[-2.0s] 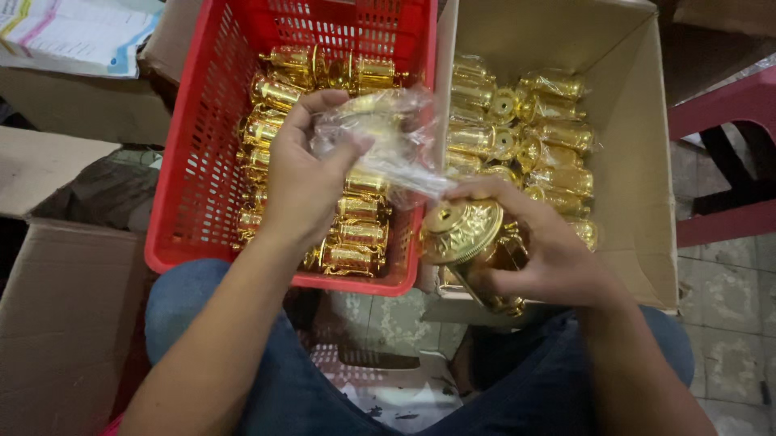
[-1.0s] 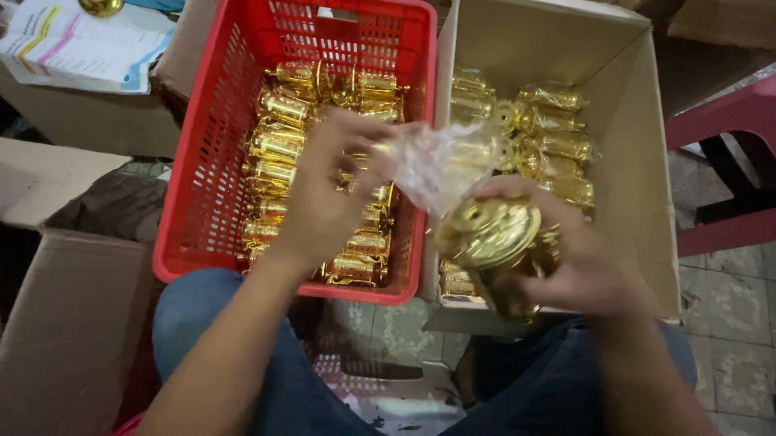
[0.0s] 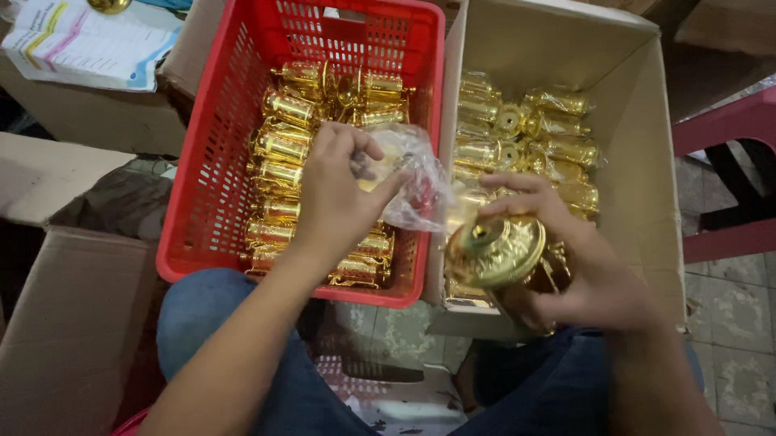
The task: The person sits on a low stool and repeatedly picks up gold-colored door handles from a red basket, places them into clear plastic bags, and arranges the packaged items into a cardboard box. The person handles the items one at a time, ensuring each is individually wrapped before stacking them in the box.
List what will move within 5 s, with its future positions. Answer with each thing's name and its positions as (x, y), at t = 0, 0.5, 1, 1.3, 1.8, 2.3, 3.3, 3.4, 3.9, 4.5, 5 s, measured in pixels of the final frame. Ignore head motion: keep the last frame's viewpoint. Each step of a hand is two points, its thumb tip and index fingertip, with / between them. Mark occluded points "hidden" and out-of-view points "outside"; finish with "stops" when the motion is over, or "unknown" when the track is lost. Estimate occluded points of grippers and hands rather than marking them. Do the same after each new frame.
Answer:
gold door handle: (509, 266) (478, 269) (484, 273) (557, 201) (468, 213) (474, 208) (482, 180) (480, 176) (487, 161) (520, 153) (516, 157)
clear plastic bag: (410, 176) (408, 167) (411, 161) (423, 189) (430, 170) (424, 156) (516, 185) (510, 185) (514, 174) (535, 167) (540, 169)
left hand: (408, 173)/(377, 162) (359, 170)/(397, 160) (370, 180)/(381, 116) (408, 208)/(431, 140) (443, 234)/(433, 141) (415, 233)/(464, 158) (502, 256)/(462, 168) (479, 221)/(412, 137) (476, 223)/(417, 169) (485, 235)/(428, 175) (463, 242)/(423, 169)
right hand: (498, 297)/(481, 217) (480, 309)/(465, 257) (499, 299)/(455, 259) (542, 241)/(604, 151) (444, 248)/(494, 187) (449, 237)/(496, 188) (489, 201)/(496, 151) (516, 206)/(511, 164) (510, 181)/(517, 137) (524, 172)/(544, 142) (518, 174)/(550, 155)

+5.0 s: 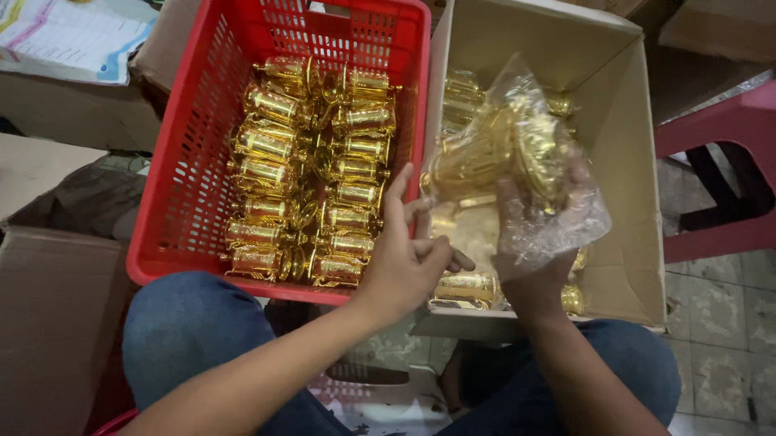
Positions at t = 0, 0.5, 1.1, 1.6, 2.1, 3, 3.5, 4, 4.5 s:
gold door handle: (500, 160) (456, 201) (472, 194) (484, 194) (452, 208) (395, 171) (439, 199) (438, 215) (451, 238)
clear plastic bag: (524, 172) (496, 204) (502, 193) (499, 189) (480, 199) (426, 145) (458, 178) (443, 201) (452, 205)
left hand: (447, 245)/(407, 170) (464, 236)/(421, 162) (444, 226)/(419, 194) (432, 226)/(414, 197) (456, 264)/(439, 212) (406, 190)/(379, 134) (399, 164)/(419, 150) (390, 165)/(398, 162) (349, 158)/(351, 101)
right hand: (502, 177)/(534, 157) (474, 187)/(516, 154) (478, 201)/(515, 158) (479, 216)/(511, 166) (461, 237)/(489, 177) (573, 168)/(549, 141) (474, 209)/(470, 199) (484, 200)/(467, 209) (495, 196)/(480, 192)

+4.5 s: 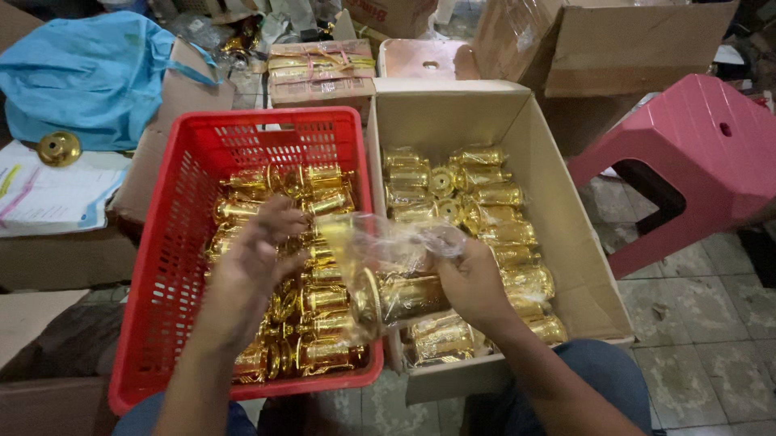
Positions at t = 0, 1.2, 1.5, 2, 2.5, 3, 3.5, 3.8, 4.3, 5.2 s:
gold door handle: (400, 298) (378, 317) (374, 330) (386, 323) (394, 324) (402, 336) (396, 330) (386, 340) (377, 318) (360, 309)
clear plastic bag: (394, 269) (383, 298) (373, 309) (385, 308) (394, 312) (397, 325) (392, 325) (384, 334) (377, 309) (363, 290)
left hand: (289, 252)/(287, 206) (356, 301)/(391, 286) (339, 273)/(357, 293) (376, 285)/(393, 301) (390, 305)/(390, 289) (402, 317)/(384, 307) (387, 290)/(365, 298) (386, 280)/(378, 294) (376, 275)/(365, 288) (366, 284)/(351, 296)
right hand: (427, 253)/(415, 252) (412, 247)/(385, 269) (408, 255)/(376, 257) (385, 284)/(390, 284) (388, 280)/(382, 279) (395, 299)/(393, 289) (391, 316)/(379, 300) (385, 305)/(381, 305) (394, 279)/(385, 278) (372, 288)/(361, 272)

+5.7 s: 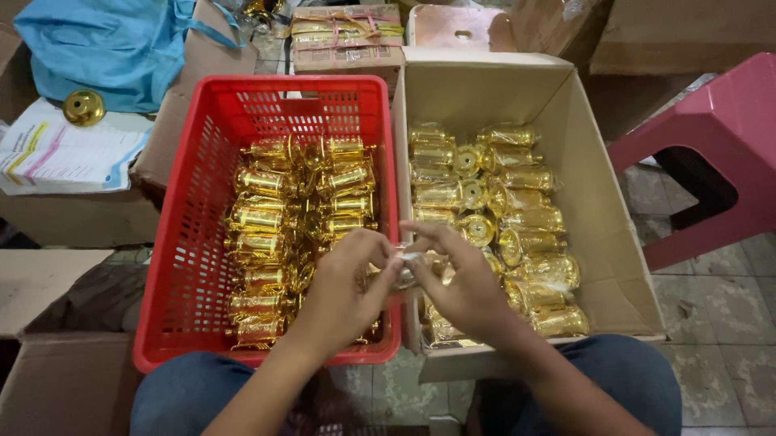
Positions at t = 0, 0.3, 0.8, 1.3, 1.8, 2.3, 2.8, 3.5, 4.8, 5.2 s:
gold door handle: (398, 279) (407, 289) (410, 270) (405, 298) (394, 301) (387, 304) (414, 293) (411, 292) (409, 283) (408, 293)
clear plastic bag: (401, 271) (407, 283) (409, 266) (405, 286) (402, 287) (391, 295) (414, 278) (407, 288) (408, 276) (408, 293)
left hand: (399, 266)/(387, 275) (389, 282)/(388, 285) (400, 268)/(387, 279) (400, 267)/(389, 278) (405, 270)/(392, 282) (395, 264)/(386, 278) (397, 264)/(388, 274) (395, 267)/(388, 278) (408, 268)/(405, 258) (397, 284)/(397, 293)
right hand: (414, 266)/(400, 228) (411, 283)/(387, 242) (418, 282)/(409, 239) (417, 277)/(431, 259) (405, 285)/(436, 284) (415, 274)/(429, 288) (426, 256)/(441, 274) (396, 297)/(396, 277) (418, 264)/(417, 248) (399, 272)/(402, 261)

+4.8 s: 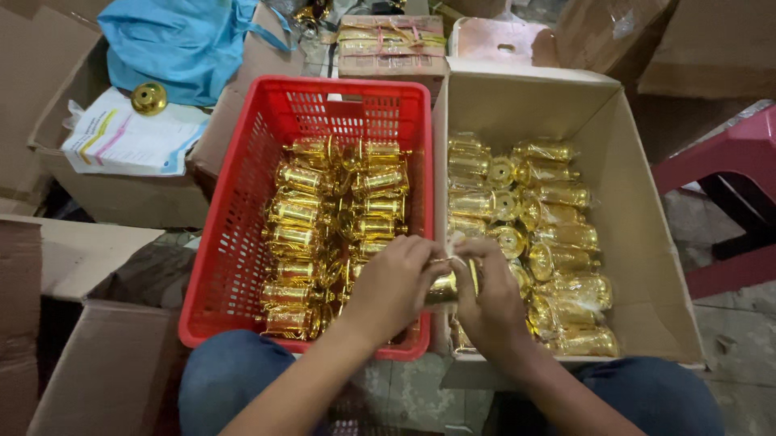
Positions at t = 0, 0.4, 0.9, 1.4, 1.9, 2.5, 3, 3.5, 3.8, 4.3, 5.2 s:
gold door handle: (446, 285) (435, 293) (435, 268) (440, 289) (496, 257) (475, 256) (480, 258) (487, 257) (494, 256) (507, 259) (489, 259)
clear plastic bag: (446, 277) (435, 293) (435, 265) (438, 291) (490, 259) (475, 256) (480, 258) (487, 257) (494, 256) (507, 259) (489, 259)
left hand: (446, 270)/(443, 260) (436, 283)/(434, 293) (425, 240)/(415, 221) (432, 244)/(431, 234) (438, 241)/(439, 229) (465, 326)/(451, 322) (452, 309)/(450, 309) stops
right hand: (456, 267)/(457, 251) (436, 273)/(440, 263) (476, 258)/(468, 224) (455, 309)/(448, 228) (536, 290)/(508, 232) (474, 283)/(473, 253) (474, 290)/(475, 260) (478, 281)/(477, 258) (484, 285)/(484, 251) (499, 291)/(498, 262) (496, 270)/(497, 258)

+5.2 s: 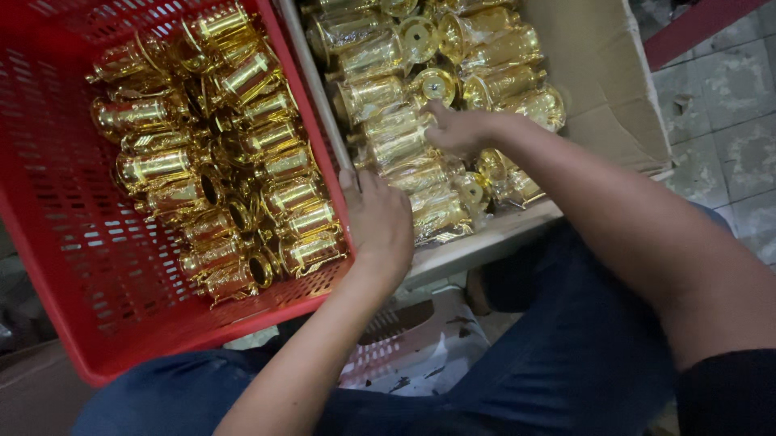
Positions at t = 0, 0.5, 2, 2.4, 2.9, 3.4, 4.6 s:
gold door handle: (400, 143) (398, 132) (390, 146) (373, 140) stops
clear plastic bag: (400, 143) (398, 132) (390, 146) (373, 140) stops
left hand: (385, 205)/(386, 209) (391, 189)/(392, 179) (414, 214)/(409, 186) (435, 183)/(428, 167) outside (315, 434)/(286, 432) outside
right hand: (425, 138)/(425, 117) (409, 140)/(424, 111) (429, 197)/(440, 123) (448, 166)/(449, 101) (294, 217)/(285, 171) (242, 279)/(218, 232) (368, 250)/(344, 204)

